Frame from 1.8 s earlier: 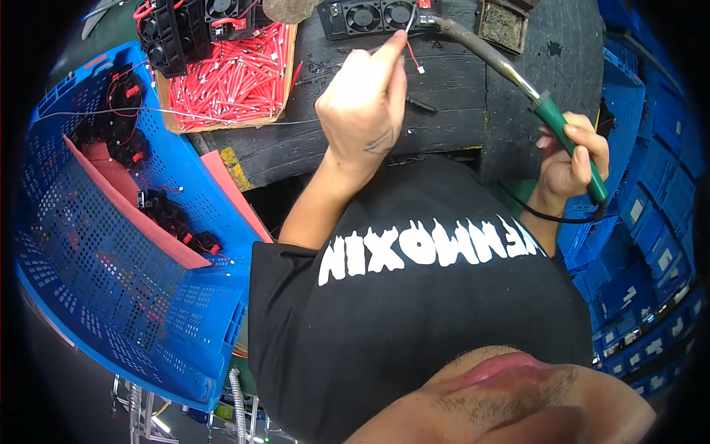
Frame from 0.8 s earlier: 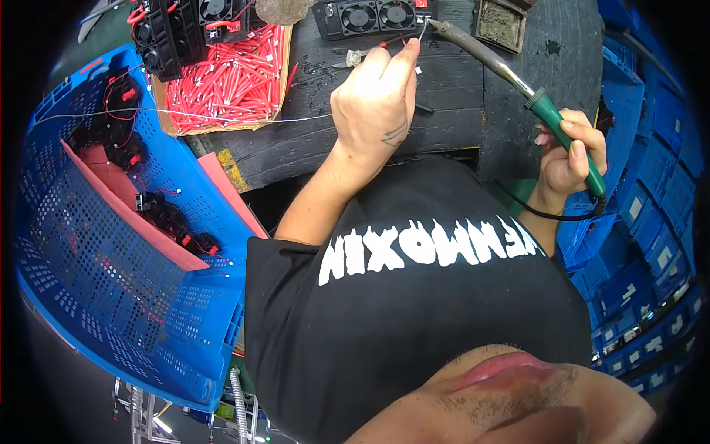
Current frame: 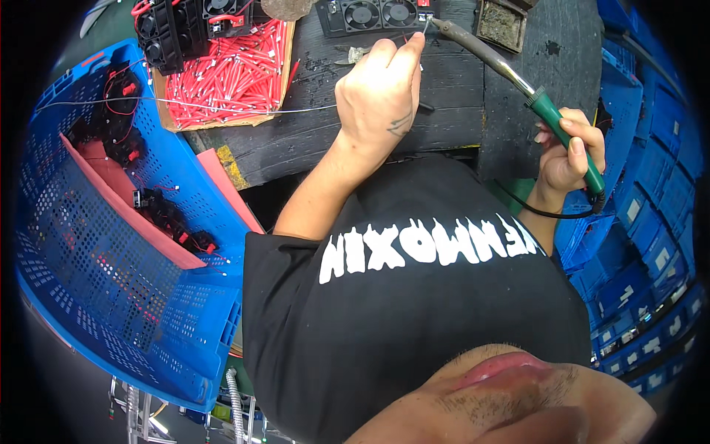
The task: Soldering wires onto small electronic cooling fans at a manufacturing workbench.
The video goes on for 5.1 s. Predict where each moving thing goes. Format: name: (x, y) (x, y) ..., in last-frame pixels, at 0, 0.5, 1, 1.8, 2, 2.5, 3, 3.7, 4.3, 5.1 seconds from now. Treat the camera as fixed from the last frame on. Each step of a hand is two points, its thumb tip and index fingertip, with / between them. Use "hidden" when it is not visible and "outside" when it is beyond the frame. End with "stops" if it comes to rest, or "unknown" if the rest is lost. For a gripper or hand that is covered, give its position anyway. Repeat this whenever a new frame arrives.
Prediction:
green-handled soldering iron: (534, 97) (549, 102) (547, 96) (547, 96) (534, 97) (534, 98) (534, 97) (528, 94) stops
long silver solder wire: (233, 110) (215, 135) (212, 119) stops
short thick red wire: hidden hidden hidden (254, 53) (368, 45) (400, 24) (400, 28) (401, 16) (407, 16) (418, 15)
left hand: (415, 61)/(422, 40) (361, 91)/(363, 69) (264, 71)/(255, 56) (264, 55)/(260, 46) (353, 50)/(347, 37) (387, 23)/(381, 21) (390, 27)/(378, 18) (391, 19)/(384, 9) (403, 21)/(400, 10) (414, 18)/(412, 8)
right hand: (576, 141)/(565, 118) (590, 147)/(576, 122) (591, 142)/(577, 115) (590, 144)/(576, 118) (579, 144)/(564, 118) (577, 144)/(562, 119) (579, 145)/(564, 119) (573, 140)/(559, 115) (572, 137)/(557, 113) (567, 137)/(556, 113)

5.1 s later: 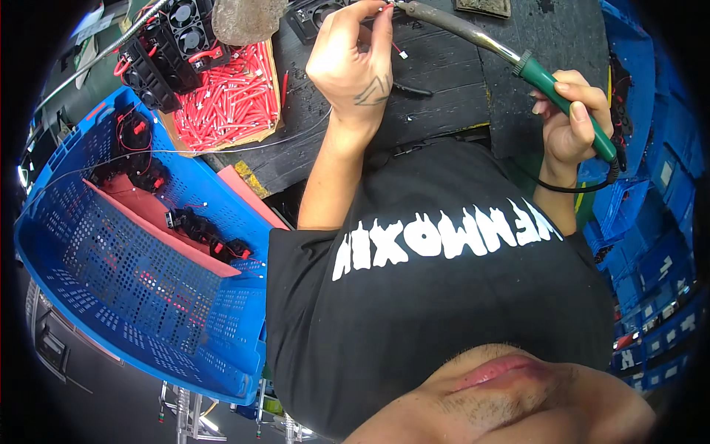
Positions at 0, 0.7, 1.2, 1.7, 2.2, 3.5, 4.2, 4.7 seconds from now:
green-handled soldering iron: (521, 63) (522, 64) (521, 68) (519, 70) (527, 70) (541, 46) stops
short thick red wire: (388, 4) (385, 4) (382, 3) (386, 3) (383, 2) hidden outside outside
left hand: (386, 8)/outside (381, 6)/outside (383, 6)/outside (383, 7)/outside (382, 5)/outside outside outside outside
right hand: (577, 105)/(561, 80) (575, 106)/(559, 79) (573, 112)/(556, 84) (573, 114)/(556, 86) (581, 114)/(562, 86) (583, 75)/(566, 57) stops

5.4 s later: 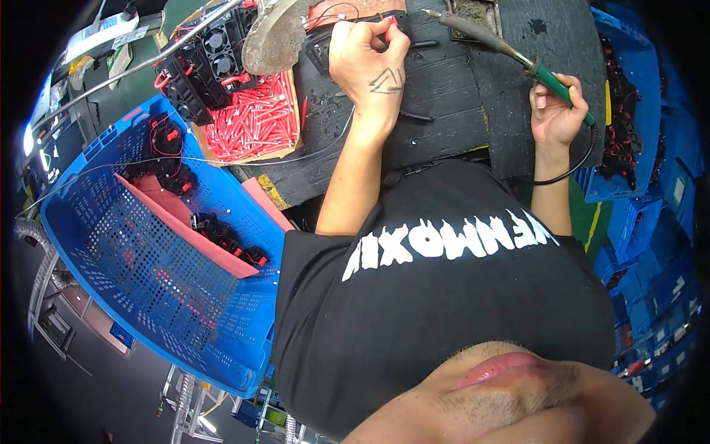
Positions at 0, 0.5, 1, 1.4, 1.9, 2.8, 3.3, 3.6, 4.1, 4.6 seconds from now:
long silver solder wire: (227, 164) (227, 164) (227, 164) (227, 164) (227, 164) (227, 164) (232, 161) (231, 143) (239, 115) (242, 113)
left hand: (394, 29)/(386, 30) (394, 28)/(385, 29) (394, 27)/(384, 29) (393, 26)/(384, 30) (395, 26)/(382, 25) (395, 22)/(384, 21) (347, 135)/(344, 130) (335, 108)/(323, 92) (351, 62)/(351, 36) (349, 66)/(352, 44)

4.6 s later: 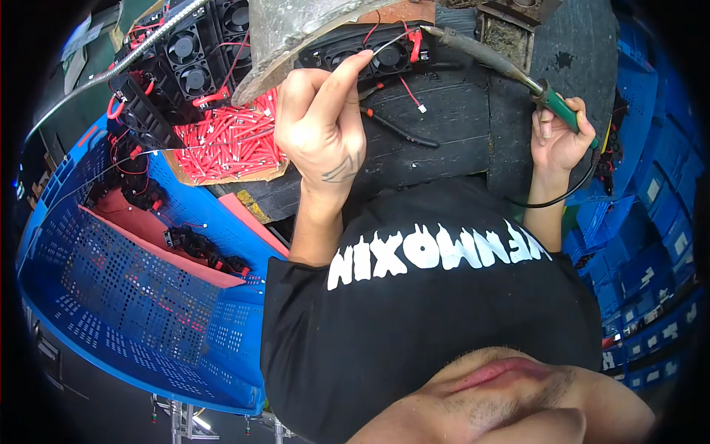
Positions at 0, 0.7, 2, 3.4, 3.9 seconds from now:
green-handled soldering iron: (541, 92) (584, 104) (523, 40) stops
long silver solder wire: (222, 142) (227, 161) (220, 161) stops
short thick red wire: (416, 46) (416, 46) (420, 39) (341, 151) (279, 168)
black dual-fan cooling module: (371, 55) (371, 55) (368, 46) (337, 161) (294, 176)
black and orange cutting pliers: (379, 107) (379, 107) (379, 107) (393, 153) (386, 176)
left hand: (355, 79)/(365, 56) (356, 134)/(354, 113) (433, 39)/(416, 36) (344, 163)/(325, 127) (316, 183)/(289, 139)
right hand: (584, 116)/(570, 99) (612, 147)/(604, 128) (550, 99)/(550, 64) (432, 170)/(428, 158) (452, 188)/(448, 175)

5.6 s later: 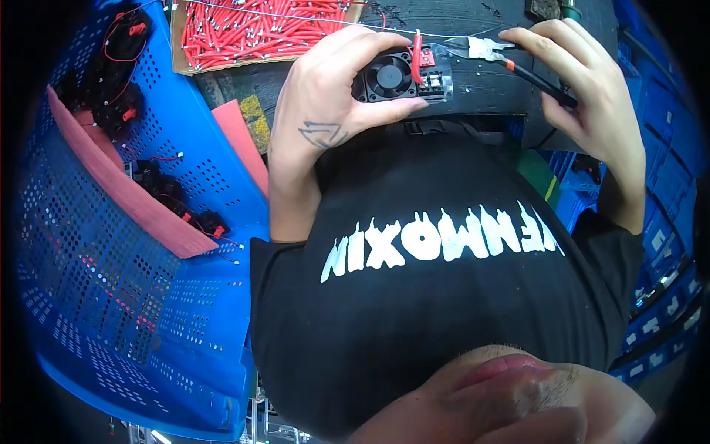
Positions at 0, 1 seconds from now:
black and orange cutting pliers: (507, 55) (492, 57)
right hand: (557, 88)/(513, 38) (544, 81)/(498, 40)

